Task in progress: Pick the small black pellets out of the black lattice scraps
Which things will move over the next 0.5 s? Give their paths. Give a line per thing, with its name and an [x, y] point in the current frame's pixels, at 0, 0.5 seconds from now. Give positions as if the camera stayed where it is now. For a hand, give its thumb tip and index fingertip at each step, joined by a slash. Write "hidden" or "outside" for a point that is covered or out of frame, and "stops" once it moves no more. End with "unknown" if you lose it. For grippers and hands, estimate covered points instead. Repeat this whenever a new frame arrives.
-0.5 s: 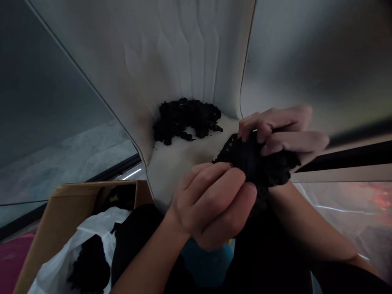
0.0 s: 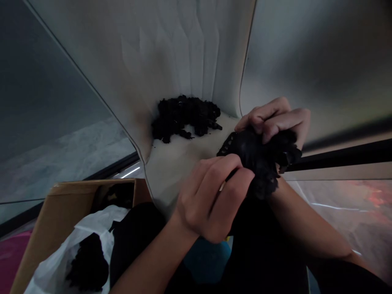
left hand: [279, 163]/[259, 144] [281, 166]/[271, 149]
right hand: [293, 149]/[270, 149] [248, 130]/[257, 142]

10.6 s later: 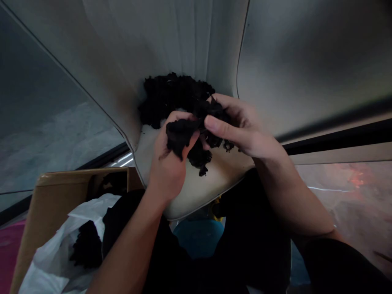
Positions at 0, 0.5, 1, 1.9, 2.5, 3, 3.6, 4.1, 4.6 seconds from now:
ragged black scrap strip: [199, 131] [195, 119] [203, 125] [226, 132] [213, 121] [200, 136] [198, 121] [228, 123] [188, 150]
left hand: [204, 130]/[203, 131] [196, 109]/[192, 116] [207, 132]/[201, 144] [216, 148]/[225, 163] [223, 149]/[229, 150] [175, 97]/[169, 118] [196, 123]/[183, 109] [212, 148]/[203, 141] [187, 135]/[182, 133]
right hand: [202, 122]/[208, 129] [193, 129]/[211, 126] [200, 118]/[225, 116] [215, 104]/[237, 117] [203, 99]/[214, 105] [214, 63]/[219, 89] [210, 74]/[211, 81] [266, 49]/[243, 52] [220, 94]/[193, 133]

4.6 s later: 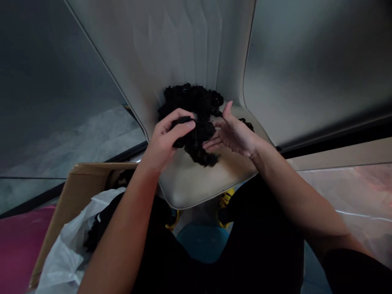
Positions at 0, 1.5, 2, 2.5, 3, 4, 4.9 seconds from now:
ragged black scrap strip: [197, 137] [215, 138] [215, 127] [244, 117] [264, 93] [216, 126] [220, 141]
left hand: [196, 123]/[193, 123] [222, 130]/[211, 131] [212, 128]/[210, 127] [224, 163]/[245, 159] [181, 121]/[172, 127] [211, 130]/[211, 123] [222, 142]/[218, 131]
right hand: [225, 95]/[202, 129] [217, 132]/[217, 130] [211, 131]/[221, 127] [235, 105]/[255, 105] [230, 95]/[240, 101] [231, 123]/[222, 120] [221, 156]/[213, 137]

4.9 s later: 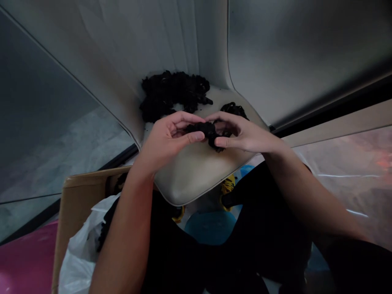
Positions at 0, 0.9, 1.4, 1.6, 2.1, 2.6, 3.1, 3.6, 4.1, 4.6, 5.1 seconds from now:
ragged black scrap strip: [208, 132] [201, 132] [208, 136] [215, 142] [211, 137] [143, 144] [163, 140] [181, 124] [182, 114] [188, 150] [187, 147]
left hand: [210, 134]/[205, 122] [206, 116]/[202, 120] [213, 119]/[206, 123] [233, 127]/[217, 134] [230, 143]/[208, 124] [151, 110]/[152, 119] [170, 115]/[171, 105] [190, 119]/[181, 104] [154, 118]/[161, 105] [165, 147]/[173, 130] [218, 161]/[203, 166]
right hand: [212, 149]/[202, 129] [192, 132]/[203, 121] [205, 131]/[214, 132] [216, 140]/[223, 138] [210, 132]/[215, 138] [177, 137]/[170, 129] [187, 92]/[187, 83] [183, 120]/[191, 120] [213, 124]/[217, 122] [210, 158]/[204, 152] [202, 169]/[207, 156]

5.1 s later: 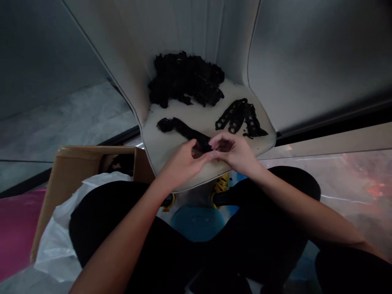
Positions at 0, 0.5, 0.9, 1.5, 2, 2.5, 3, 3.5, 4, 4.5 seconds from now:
ragged black scrap strip: [190, 134] [190, 121] [190, 110] [194, 105] [195, 104] [200, 109] [200, 112] [198, 121] stops
left hand: [219, 154]/[203, 157] [214, 124]/[195, 134] [214, 117]/[199, 118] [215, 117]/[206, 115] [213, 116]/[201, 117] [218, 122]/[198, 120] [221, 118]/[196, 126] [215, 136]/[200, 134] [221, 135]/[204, 138] [218, 133]/[206, 140]
right hand: [202, 158]/[209, 147] [194, 134]/[207, 132] [188, 118]/[202, 120] [197, 119]/[208, 122] [201, 122]/[207, 113] [198, 114]/[208, 118] [199, 120]/[210, 122] [200, 137]/[214, 138] [205, 138]/[218, 139] [210, 136]/[219, 140]

